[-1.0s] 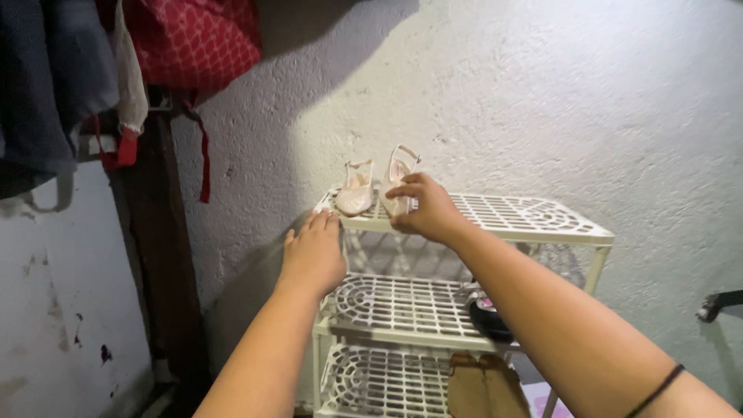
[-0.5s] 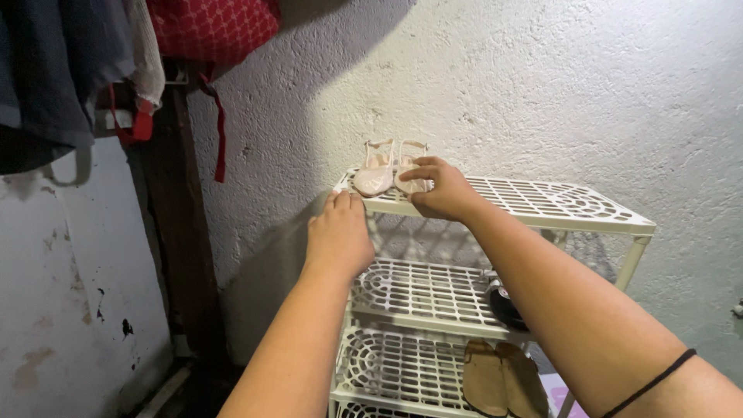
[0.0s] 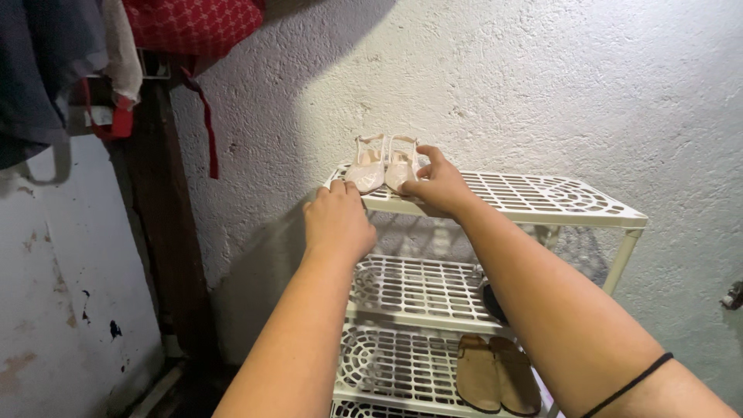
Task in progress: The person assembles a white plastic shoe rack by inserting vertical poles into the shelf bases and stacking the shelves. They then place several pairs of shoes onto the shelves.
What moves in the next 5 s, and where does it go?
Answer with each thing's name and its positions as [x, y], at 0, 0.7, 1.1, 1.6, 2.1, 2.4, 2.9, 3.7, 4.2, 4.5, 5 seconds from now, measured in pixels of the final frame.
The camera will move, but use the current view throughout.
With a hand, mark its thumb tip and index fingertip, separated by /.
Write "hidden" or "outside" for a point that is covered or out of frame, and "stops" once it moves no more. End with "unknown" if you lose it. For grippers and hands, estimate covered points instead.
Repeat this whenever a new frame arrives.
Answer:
white clog with purple flower charm: hidden hidden outside outside outside outside outside [406, 287] [394, 276] [398, 281] [398, 281]
left hand: [361, 221]/[348, 188] [342, 260]/[333, 204] [311, 375]/[313, 350] outside outside outside [319, 417]/[316, 412] [362, 325]/[352, 293] [370, 345]/[365, 319] [382, 374]/[382, 354] outside
right hand: [405, 191]/[422, 151] [410, 215]/[414, 187] [373, 339]/[362, 325] [377, 352]/[371, 338] [380, 376]/[374, 363] [388, 397]/[383, 382] [367, 416]/[358, 382] [442, 305]/[445, 282] [401, 313]/[424, 264] [419, 350]/[412, 335] [452, 402]/[442, 389]

